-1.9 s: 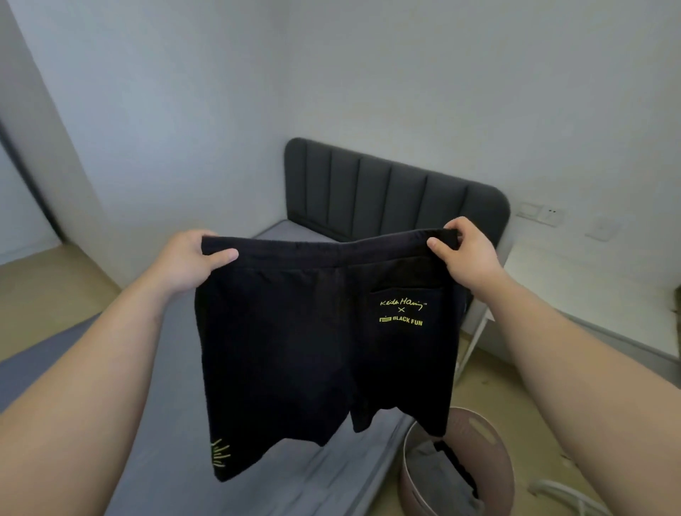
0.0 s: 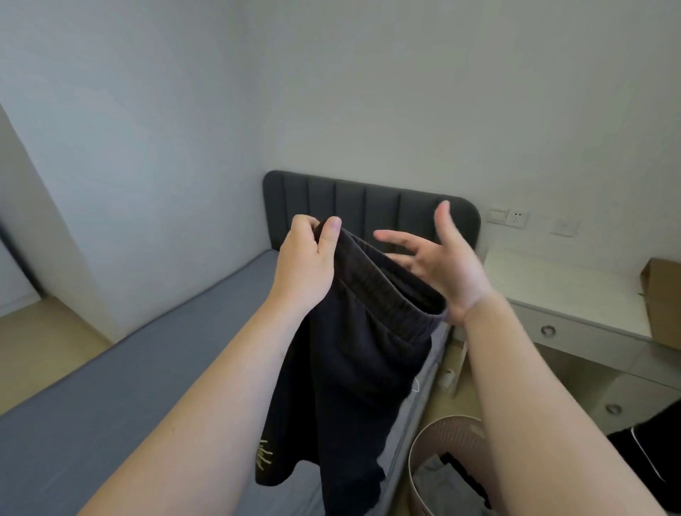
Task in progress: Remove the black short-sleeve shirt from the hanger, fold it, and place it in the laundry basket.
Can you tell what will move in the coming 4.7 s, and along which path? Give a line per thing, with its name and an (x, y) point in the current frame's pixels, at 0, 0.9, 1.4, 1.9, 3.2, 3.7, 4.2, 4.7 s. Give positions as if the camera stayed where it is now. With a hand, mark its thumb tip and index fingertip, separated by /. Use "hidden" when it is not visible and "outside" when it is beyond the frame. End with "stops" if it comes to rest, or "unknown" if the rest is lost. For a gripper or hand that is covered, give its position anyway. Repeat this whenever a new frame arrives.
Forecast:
black shorts with yellow print: (346, 367) (340, 369) (339, 310) (315, 317) (302, 495) (309, 450) (309, 455) (306, 458)
left hand: (332, 216)/(324, 231) (310, 300)/(317, 297) (307, 285)/(300, 283) (290, 349)/(287, 337) outside (290, 417)/(276, 420) (286, 447)/(263, 469) (282, 473)/(272, 487)
right hand: (431, 199)/(371, 238) (372, 305)/(373, 293) (355, 281)/(357, 273) (338, 346)/(333, 332) outside (322, 417)/(333, 408) (326, 443)/(343, 456) (331, 473)/(341, 475)

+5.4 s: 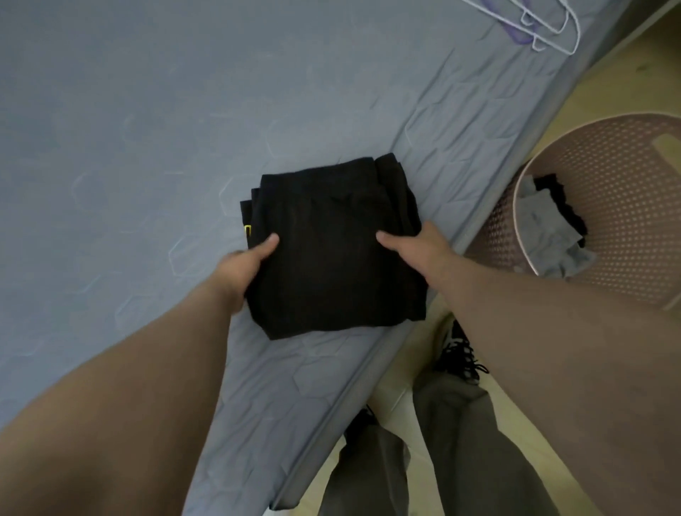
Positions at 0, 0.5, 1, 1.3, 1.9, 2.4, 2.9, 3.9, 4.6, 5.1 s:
black shorts with yellow print: (330, 247) (445, 202) (632, 239) (618, 233) (549, 229) (544, 230) (538, 232) stops
left hand: (285, 239)/(274, 260) (385, 162)/(378, 157) (608, 173)/(587, 166) (590, 189)/(643, 159) (518, 211)/(544, 188) (515, 237)/(561, 201) (513, 243)/(553, 207) (641, 199)/(623, 197) unknown
right hand: (374, 234)/(406, 225) (539, 173)/(537, 163) outside (653, 264)/outside (562, 273)/(582, 260) (531, 261)/(572, 230) (520, 265)/(563, 232) outside unknown

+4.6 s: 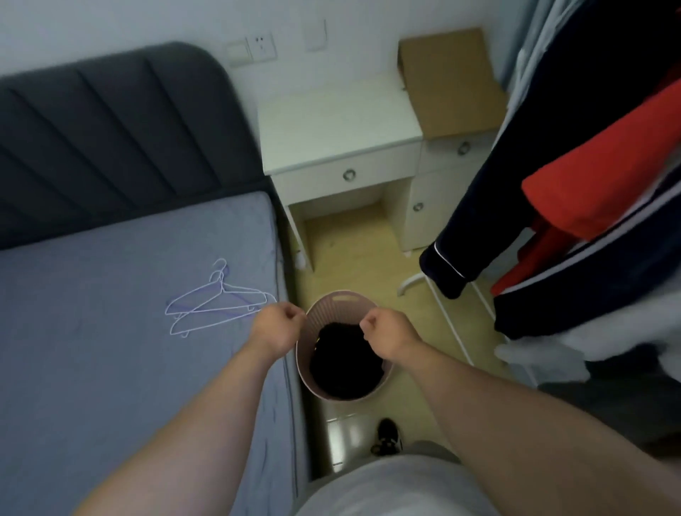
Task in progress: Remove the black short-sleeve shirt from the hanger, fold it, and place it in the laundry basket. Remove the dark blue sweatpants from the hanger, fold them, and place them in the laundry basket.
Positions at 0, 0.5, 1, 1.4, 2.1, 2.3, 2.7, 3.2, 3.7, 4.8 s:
left hand: (301, 318)/(304, 327) (276, 335)/(279, 347) (292, 356)/(305, 368) outside unknown
right hand: (364, 322)/(366, 338) (362, 349)/(361, 372) (443, 407)/(433, 418) unknown

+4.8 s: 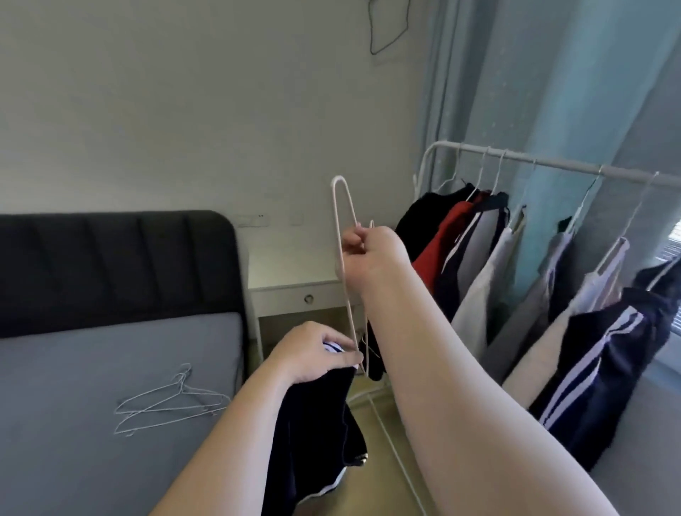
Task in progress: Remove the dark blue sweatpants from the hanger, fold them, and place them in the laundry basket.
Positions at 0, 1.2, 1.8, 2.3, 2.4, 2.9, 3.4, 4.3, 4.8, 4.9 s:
dark blue sweatpants with white stripes: (314, 431) (155, 474) (156, 432) (164, 443) (164, 440) (164, 437) (161, 415) (166, 368) (229, 386) (242, 370)
pale pink wire hanger: (354, 279) (114, 283) (173, 327) (162, 356) (160, 357) (159, 360) (133, 413) stops
left hand: (366, 359)/(360, 351) (100, 332)/(90, 329) (119, 329)/(108, 339) (124, 352)/(113, 363) (124, 352)/(113, 363) (129, 349)/(115, 359) (143, 322)/(132, 324) (165, 235)/(155, 229) (160, 205)/(126, 239) (151, 200)/(123, 237)
right hand: (353, 241)/(356, 226) (167, 310)/(163, 308) (179, 361)/(177, 356) (189, 379)/(188, 373) (188, 377)/(186, 371) (188, 379)/(202, 373) (169, 367)/(166, 358) (226, 338)/(213, 326) (290, 286)/(303, 275) (301, 260)/(318, 246)

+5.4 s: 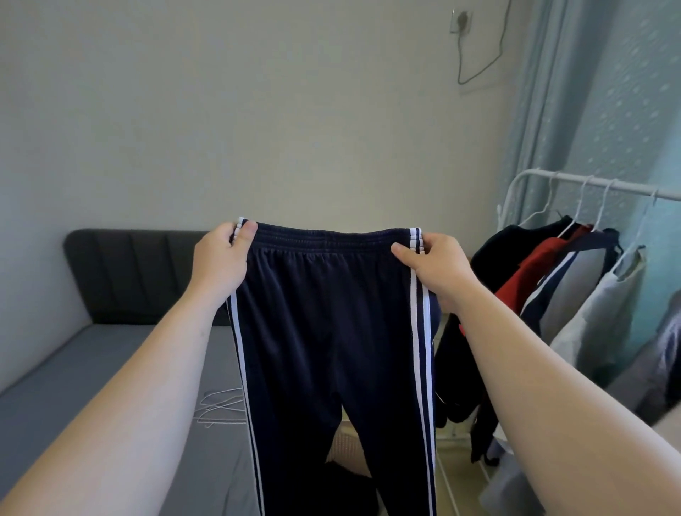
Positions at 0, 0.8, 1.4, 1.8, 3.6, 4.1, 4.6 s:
dark blue sweatpants with white stripes: (335, 372) (367, 379) (377, 382) (379, 388) (427, 357) (451, 357) (445, 359)
left hand: (251, 220)/(238, 251) (302, 229)/(288, 257) (305, 221)/(282, 252) (309, 208)/(286, 244) (422, 270)/(388, 233) (484, 271)/(458, 231) (480, 277)/(433, 214)
right hand: (392, 246)/(394, 252) (447, 249)/(443, 253) (474, 253)/(458, 247) (488, 251)/(483, 260) (544, 206)/(535, 214) unknown

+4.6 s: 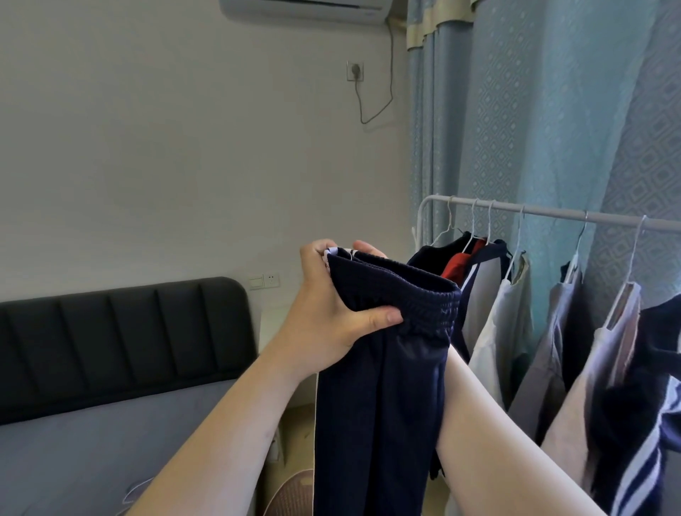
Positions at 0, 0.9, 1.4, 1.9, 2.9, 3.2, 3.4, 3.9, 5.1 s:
dark blue sweatpants with white stripes: (381, 399) (328, 414) (331, 435) (256, 465) (113, 421) (125, 372) (123, 340) (90, 340) outside
left hand: (398, 314)/(348, 259) (313, 276)/(306, 259) (261, 269)/(260, 267) (187, 276)/(194, 273) (47, 275)/(54, 284) (77, 262)/(78, 267) (77, 251)/(77, 250) (29, 290)/(30, 285) outside
right hand: (369, 288)/(376, 309) (360, 315)/(355, 310) (340, 303)/(338, 302) (251, 297)/(254, 300) (102, 287)/(110, 293) (118, 266)/(125, 275) (121, 257)/(126, 264) (85, 294)/(87, 281) outside

